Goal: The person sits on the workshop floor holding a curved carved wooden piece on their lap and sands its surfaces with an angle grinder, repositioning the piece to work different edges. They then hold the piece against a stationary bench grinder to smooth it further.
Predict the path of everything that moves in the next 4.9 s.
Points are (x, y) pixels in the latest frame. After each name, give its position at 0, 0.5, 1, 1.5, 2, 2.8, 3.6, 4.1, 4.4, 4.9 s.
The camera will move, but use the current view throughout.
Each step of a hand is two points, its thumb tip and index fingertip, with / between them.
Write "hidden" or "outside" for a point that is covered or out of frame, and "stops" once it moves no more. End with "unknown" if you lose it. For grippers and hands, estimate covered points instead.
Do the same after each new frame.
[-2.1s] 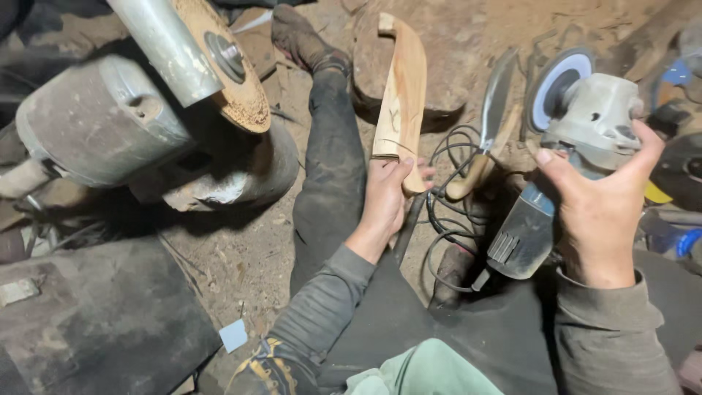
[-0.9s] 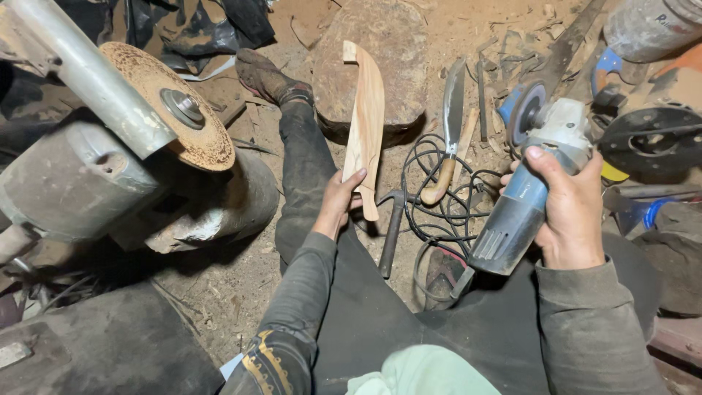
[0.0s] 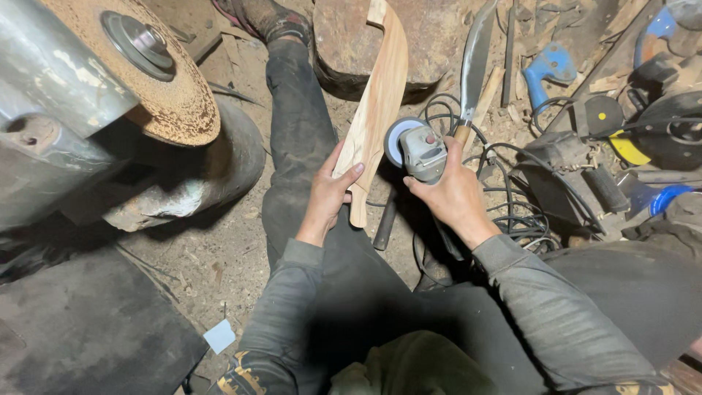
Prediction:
curved carved wooden sheath: (376, 108) (374, 103) (371, 99) (344, 116) (350, 117) (346, 113) (336, 105) (334, 98) (331, 99) (326, 98)
blue and grey angle grinder: (426, 162) (419, 155) (424, 119) (403, 152) (390, 158) (421, 115) (416, 73) (417, 20) (406, 68) (403, 64)
left hand: (362, 166)/(347, 138) (361, 162)/(345, 134) (359, 156)/(344, 129) (317, 168)/(305, 149) (317, 166)/(308, 146) (309, 157)/(302, 139) (295, 145)/(291, 128) (291, 139)/(286, 121) (289, 137)/(286, 121) (284, 133)/(282, 116)
right hand: (408, 182)/(447, 136) (401, 176)/(442, 129) (402, 135)/(444, 92) (385, 174)/(423, 126) (376, 180)/(407, 131) (400, 127)/(440, 85) (394, 90)/(435, 47) (397, 40)/outside (391, 92)/(424, 44) (390, 90)/(423, 39)

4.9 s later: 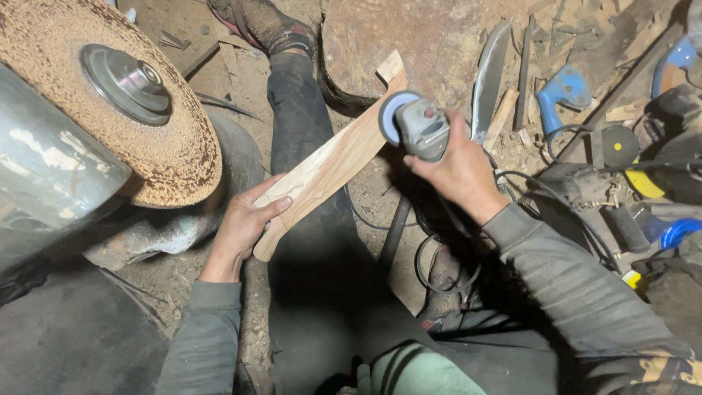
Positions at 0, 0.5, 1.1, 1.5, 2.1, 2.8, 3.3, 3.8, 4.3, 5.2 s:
curved carved wooden sheath: (337, 161) (334, 146) (381, 54) (434, 50) (410, 57) (399, 72) (391, 78) (389, 81) stops
blue and grey angle grinder: (424, 135) (432, 34) (633, 190) (678, 186) (563, 181) (438, 130) (412, 149) (409, 156) (411, 158) (412, 169)
left hand: (291, 201)/(287, 178) (282, 191)/(280, 168) (414, 114)/(401, 102) (393, 7)/(394, 16) (376, 163)/(383, 161) (367, 158)/(374, 148) (362, 155)/(371, 145) (358, 155)/(366, 146) stops
right hand: (408, 162)/(447, 111) (413, 55)/outside (627, 171)/(676, 134) (678, 162)/outside (531, 188)/(600, 145) (424, 157)/(460, 104) (409, 179)/(432, 123) (405, 188)/(425, 133) (404, 187)/(427, 134) (410, 201)/(434, 147)

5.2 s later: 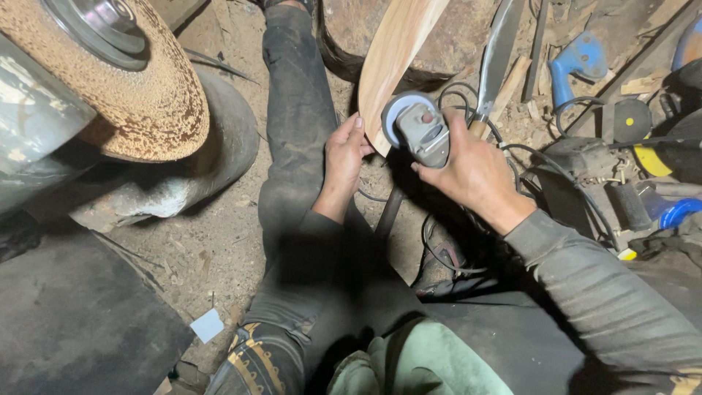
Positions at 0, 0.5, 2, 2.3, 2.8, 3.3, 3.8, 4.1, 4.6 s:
curved carved wooden sheath: (399, 38) (399, 35) (399, 35) (400, 38) (401, 34) (404, 30) (405, 27) stops
blue and grey angle grinder: (423, 136) (421, 136) (419, 137) (417, 120) (417, 133) (429, 93) (421, 101) (444, 80) (449, 75)
right hand: (419, 171)/(449, 111) (417, 170)/(445, 111) (413, 172)/(442, 111) (407, 153)/(437, 95) (413, 169)/(443, 109) (415, 127)/(458, 65) (411, 136)/(446, 75) (421, 111)/(473, 54) (422, 99)/(475, 42)

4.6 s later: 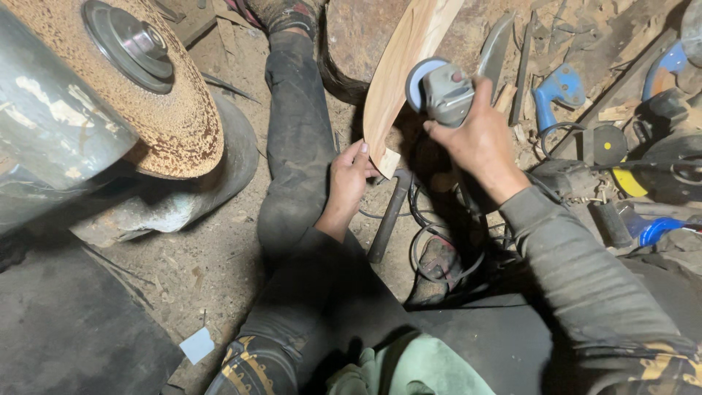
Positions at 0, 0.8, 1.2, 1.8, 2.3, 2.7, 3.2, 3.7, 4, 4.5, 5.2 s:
curved carved wooden sheath: (407, 52) (406, 53) (408, 55) (409, 53) (412, 61) (418, 70) stops
blue and grey angle grinder: (450, 102) (458, 88) (425, 146) (445, 115) (462, 126) (461, 130) (458, 133) (456, 130) (456, 128) (459, 121) (510, 90)
left hand: (365, 143)/(375, 137) (365, 145)/(374, 138) (366, 147)/(375, 139) (368, 147)/(378, 140) (379, 138)/(389, 138) (397, 148)/(405, 145) (398, 149)/(406, 148) (398, 149)/(406, 148) (399, 150)/(407, 150) (400, 151)/(407, 149) (408, 160)/(417, 165)
right hand: (425, 123)/(474, 73) (433, 110)/(484, 62) (412, 174)/(447, 120) (427, 146)/(470, 97) (437, 151)/(489, 103) (441, 152)/(488, 109) (439, 157)/(486, 112) (437, 155)/(486, 109) (436, 152)/(485, 107) (438, 144)/(488, 98) (481, 93)/(544, 62)

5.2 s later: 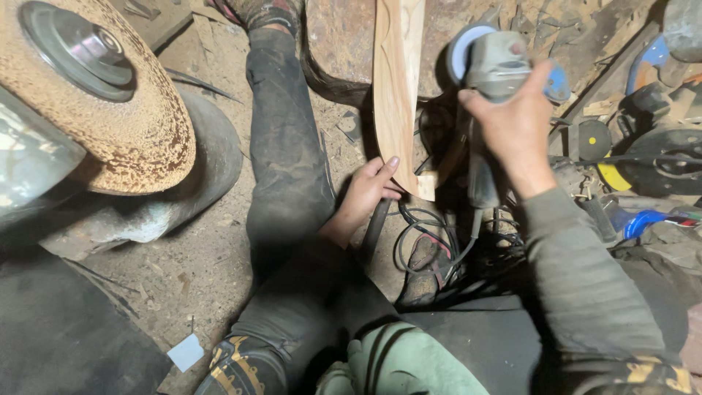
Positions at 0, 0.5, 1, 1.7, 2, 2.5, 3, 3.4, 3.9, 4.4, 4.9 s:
curved carved wooden sheath: (396, 71) (410, 78) (425, 95) (386, 128) (382, 125) stops
blue and grey angle grinder: (493, 88) (689, 211) (674, 195) (473, 156) (438, 150) (425, 155) (424, 163) (422, 162) (424, 153) (424, 147) (423, 141)
left hand: (393, 160)/(402, 165) (433, 133)/(422, 122) (398, 125)/(390, 65) (381, 147)/(370, 135) (374, 145)/(364, 137) (376, 145)/(367, 142) stops
right hand: (463, 92)/(526, 59) outside (674, 178)/outside (448, 179)/(503, 132) (418, 175)/(466, 130) (409, 181)/(456, 133) (407, 188)/(454, 141) (407, 186)/(450, 140) (408, 178)/(454, 132) (407, 173)/(452, 126) (406, 166)/(451, 123)

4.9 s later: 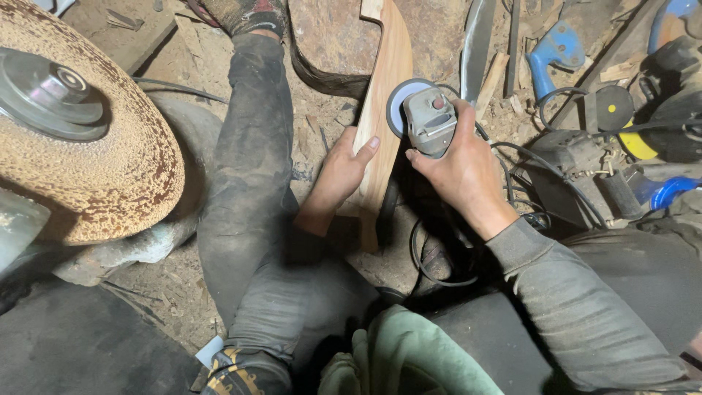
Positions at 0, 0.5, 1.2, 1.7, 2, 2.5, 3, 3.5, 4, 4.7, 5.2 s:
blue and grey angle grinder: (430, 126) (432, 121) (430, 113) (425, 94) (440, 89) (434, 139) (430, 126) (429, 115) (425, 104) (439, 143) (429, 129)
right hand: (413, 156)/(459, 102) (413, 151)/(462, 96) (412, 143)/(458, 87) (407, 123)/(454, 64) (413, 119)/(466, 61) (417, 169)/(464, 115) (412, 157)/(459, 102) (412, 146)/(457, 89) (410, 136)/(453, 77) (418, 171)/(465, 119) (412, 159)/(458, 106)

